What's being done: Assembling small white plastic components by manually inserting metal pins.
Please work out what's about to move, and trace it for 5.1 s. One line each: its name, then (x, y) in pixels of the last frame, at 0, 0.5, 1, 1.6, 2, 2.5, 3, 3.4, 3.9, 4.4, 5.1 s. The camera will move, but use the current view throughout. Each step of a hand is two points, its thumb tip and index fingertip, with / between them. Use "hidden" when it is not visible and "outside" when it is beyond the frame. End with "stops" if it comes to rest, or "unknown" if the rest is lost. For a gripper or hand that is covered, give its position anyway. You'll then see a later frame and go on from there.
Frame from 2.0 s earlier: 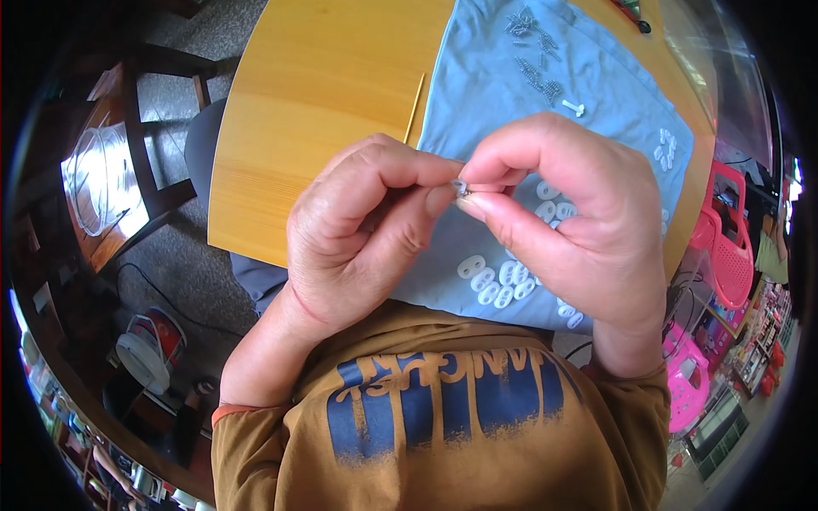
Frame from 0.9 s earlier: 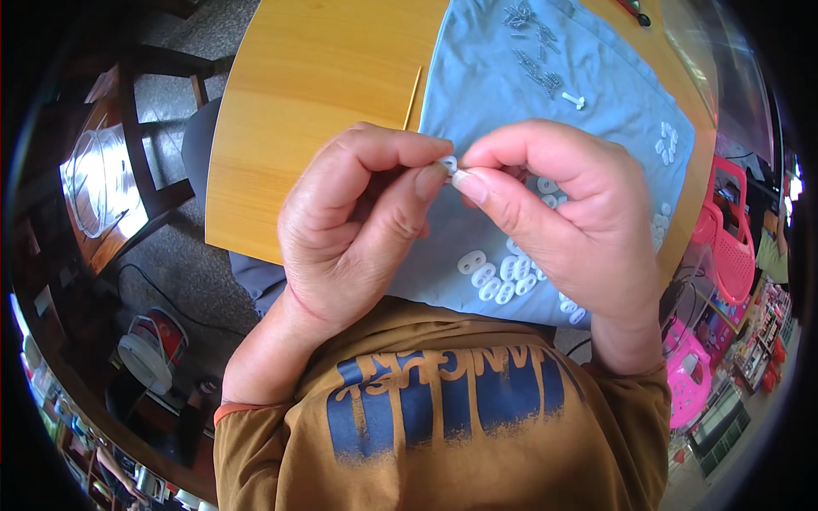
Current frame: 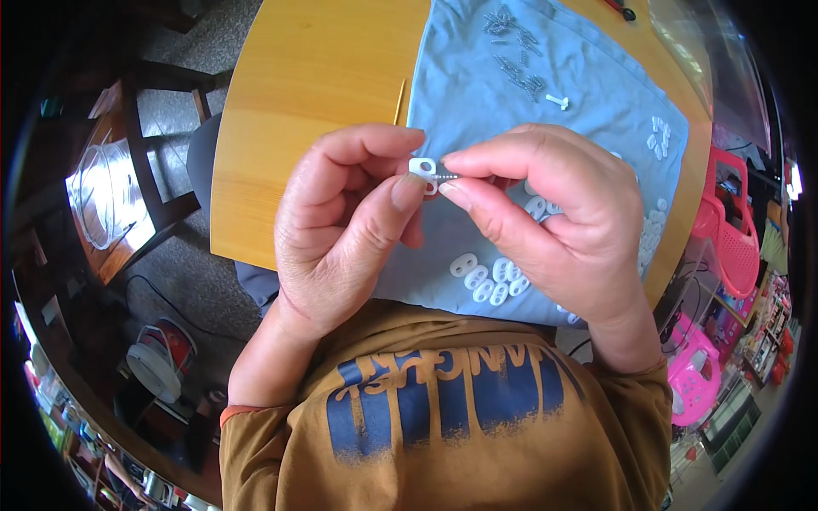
white two-hole plastic insert: (423, 174) (414, 167) (411, 167) (426, 168) (468, 192) (462, 200) (444, 195) (444, 205) (454, 209) (457, 211) (468, 211)
small metal spring pin: (446, 176) (432, 167) (427, 164) (446, 167) (485, 189) (481, 197) (462, 192) (461, 201) (470, 208) (478, 207) (486, 209)
white oval plastic shell: hidden (536, 207) (530, 212) (545, 207) (500, 181) (491, 181) (490, 202) (491, 204) (493, 219) (514, 203) (512, 205)
left hand: (408, 185)/(415, 147) (399, 178)/(401, 142) (398, 173)/(396, 139) (413, 175)/(410, 141) (454, 197)/(457, 162) (445, 208)/(450, 171) (427, 202)/(433, 169) (427, 223)/(426, 180) (438, 226)/(430, 182) (445, 226)/(443, 185) (462, 221)/(459, 184)
right hand: (469, 184)/(472, 168) (526, 172)/(524, 147) (555, 224)/(550, 203) (550, 226)/(550, 184) (528, 179)/(493, 154) (534, 174)/(516, 166) (534, 199)/(502, 173) (521, 197)/(488, 176) (518, 239)/(481, 201) (521, 219)/(499, 181) (525, 215)/(506, 171)

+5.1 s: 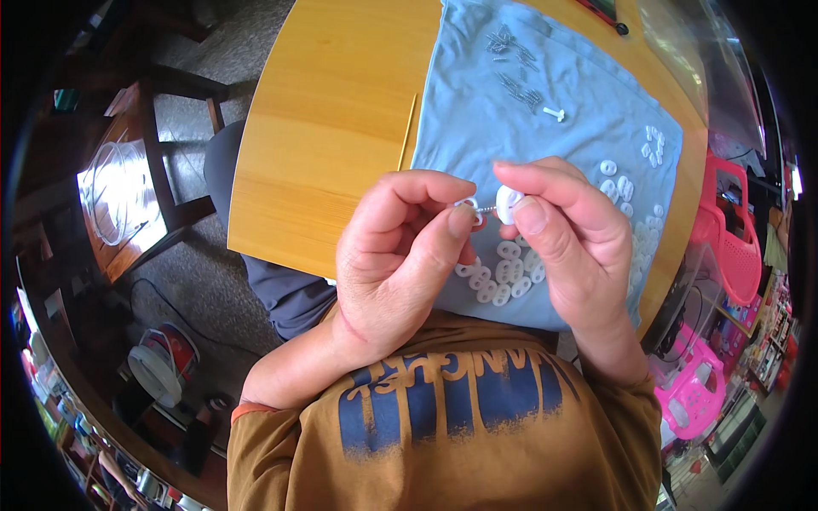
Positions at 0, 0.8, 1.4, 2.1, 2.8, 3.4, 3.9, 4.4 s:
white two-hole plastic insert: (470, 211) (468, 214) (475, 217) (484, 224) (501, 263) (506, 268) (504, 273) (493, 288)
white oval plastic shell: (509, 204) (506, 207) (494, 215) (498, 213) (515, 251) (517, 252) (512, 260) (497, 283)
left hand: (464, 220)/(462, 187) (463, 220)/(459, 194) (469, 228)/(472, 200) (473, 245)/(475, 175) (484, 281)/(500, 211) (481, 285)/(497, 215) (480, 289)/(492, 238) (479, 302)/(484, 273)
right hand: (521, 213)/(503, 173) (514, 211)/(501, 174) (502, 219)/(490, 183) (491, 243)/(505, 188) (507, 274)/(513, 210) (495, 292)/(511, 205) (502, 296)/(503, 223) (499, 306)/(496, 259)

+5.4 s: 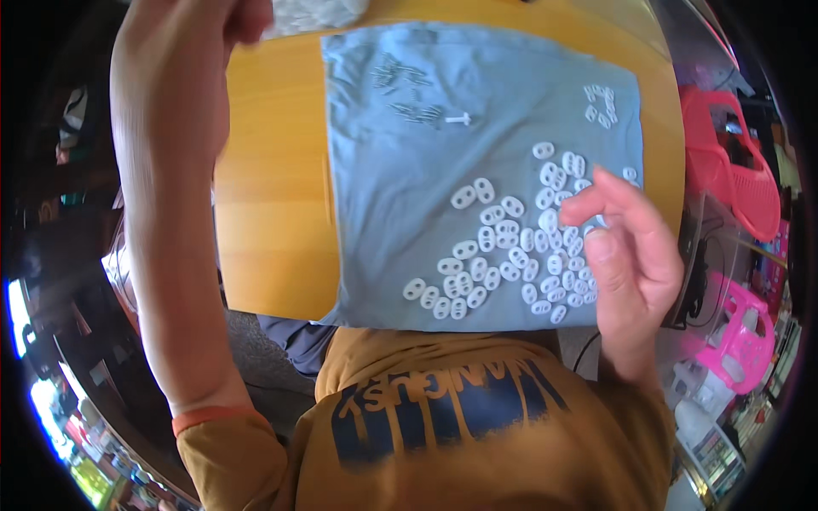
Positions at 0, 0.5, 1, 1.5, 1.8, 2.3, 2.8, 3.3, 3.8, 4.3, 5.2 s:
white two-hole plastic insert: (591, 114) (591, 114) (591, 114) (565, 154) (544, 184) (500, 243) (460, 244) (421, 245) (424, 246) (416, 245) (401, 241)
left hand: outside (446, 213)/(457, 188) (552, 164)/(563, 147) (582, 127)/(581, 120) (589, 146)/(594, 136) (484, 251)/(486, 243) (429, 249)/(439, 225) (402, 259)/(406, 233) (401, 262)/(406, 233) unknown
right hand: (587, 240)/(593, 173) (675, 189)/(654, 136) (695, 162)/(685, 122) (688, 164)/(677, 126) (653, 144)/(645, 117) (514, 244)/(507, 221) (477, 239)/(465, 230) (412, 87)/(419, 86) (411, 88)/(415, 85) (407, 87)/(415, 86) (422, 250)/(413, 230)

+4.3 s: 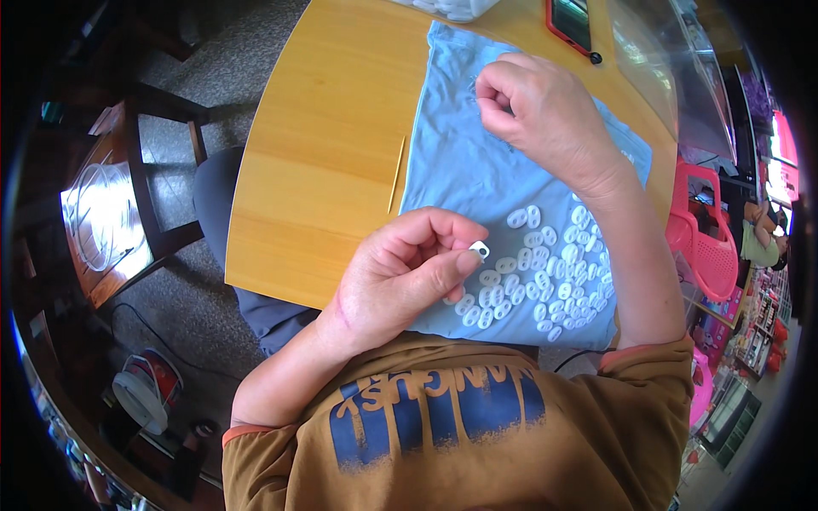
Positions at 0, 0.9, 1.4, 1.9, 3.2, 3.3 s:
right hand: (496, 100)/(504, 102) (505, 255)/(511, 236) (504, 263)/(507, 249) (498, 263)/(500, 250) (471, 271)/(480, 260) (472, 272)/(480, 260)

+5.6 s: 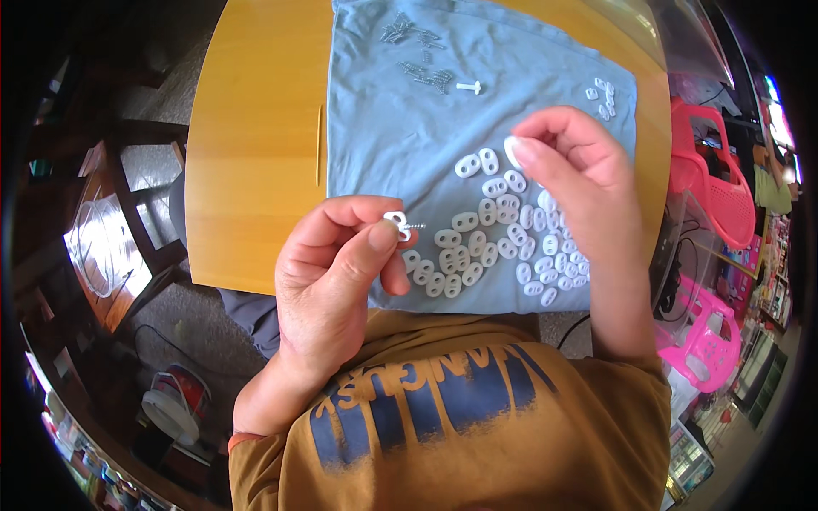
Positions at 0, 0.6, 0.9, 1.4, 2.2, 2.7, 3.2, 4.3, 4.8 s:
white two-hole plastic insert: (397, 226) (431, 218) (425, 214) (429, 215) (446, 246) (461, 256) (454, 268) hidden hidden
small metal spring pin: (415, 226) (452, 219) (444, 214) hidden hidden hidden hidden hidden hidden
white oval plastic shell: (515, 152) (472, 204) (463, 206) (450, 215) (454, 225) (463, 235) (458, 255) hidden hidden
left hand: (381, 228)/(391, 209) (416, 222)/(428, 196) (409, 217)/(421, 192) (420, 232)/(428, 204) (439, 267)/(427, 177) (441, 284)/(443, 196) (440, 289)/(440, 230) outside (513, 57)/(513, 38)
right hand: (524, 143)/(518, 137) (496, 185)/(464, 174) (489, 198)/(466, 175) (469, 227)/(460, 197) (469, 229)/(457, 197) (464, 273)/(453, 198) (466, 275)/(445, 221) (508, 270)/(510, 225) (731, 447)/outside

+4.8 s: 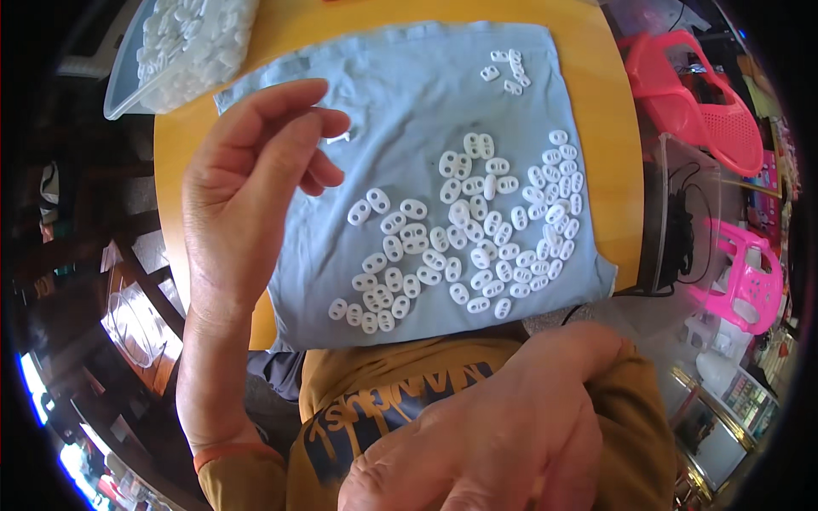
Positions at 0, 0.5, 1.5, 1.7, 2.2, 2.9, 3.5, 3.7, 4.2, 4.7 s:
white two-hole plastic insert: (489, 73) (489, 73) hidden hidden (345, 239) (294, 259) (290, 261) (289, 263) stops
left hand: (306, 123)/(320, 90) (475, 76)/(475, 65) (486, 65)/(476, 63) (479, 80)/(477, 72) (329, 241)/(344, 215) (287, 263)/(293, 248) (284, 266)/(287, 247) (283, 267)/(285, 248) (279, 267)/(283, 250) (277, 264)/(282, 248)
right hand: outside outside outside outside (412, 326)/(396, 308) (355, 164)/(347, 148) (360, 148)/(350, 132) (359, 148)/(362, 142) (345, 102)/(355, 100) (351, 104)/(368, 101)

